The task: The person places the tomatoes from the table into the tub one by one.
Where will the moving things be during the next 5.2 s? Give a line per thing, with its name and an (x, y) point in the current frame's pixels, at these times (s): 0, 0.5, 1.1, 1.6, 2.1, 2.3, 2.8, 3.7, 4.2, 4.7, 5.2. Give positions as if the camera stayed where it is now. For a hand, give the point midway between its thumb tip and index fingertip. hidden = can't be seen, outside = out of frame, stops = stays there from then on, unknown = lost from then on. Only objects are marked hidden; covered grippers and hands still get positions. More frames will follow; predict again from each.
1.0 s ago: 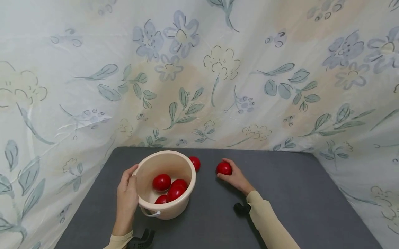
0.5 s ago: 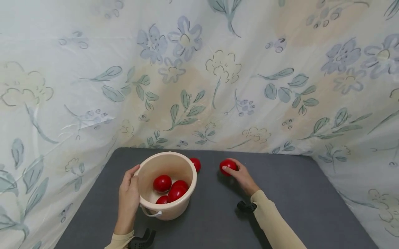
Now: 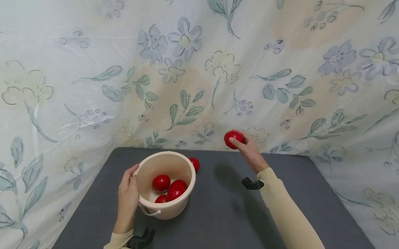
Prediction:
red tomato: (234, 139) (238, 123) (218, 118) (199, 124) (180, 143) (176, 152) (174, 160) (171, 175) stops
right hand: (232, 136) (237, 118) (217, 113) (196, 121) (177, 141) (172, 149) (170, 155) (202, 137) (201, 150) (192, 158) (191, 161)

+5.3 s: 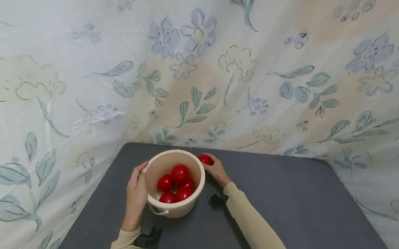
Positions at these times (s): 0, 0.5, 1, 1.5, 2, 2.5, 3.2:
red tomato: (206, 161) (220, 155) (236, 144) (240, 130) (222, 126) (195, 138) (180, 162)
right hand: (202, 159) (219, 149) (234, 138) (238, 122) (221, 118) (193, 132) (177, 156)

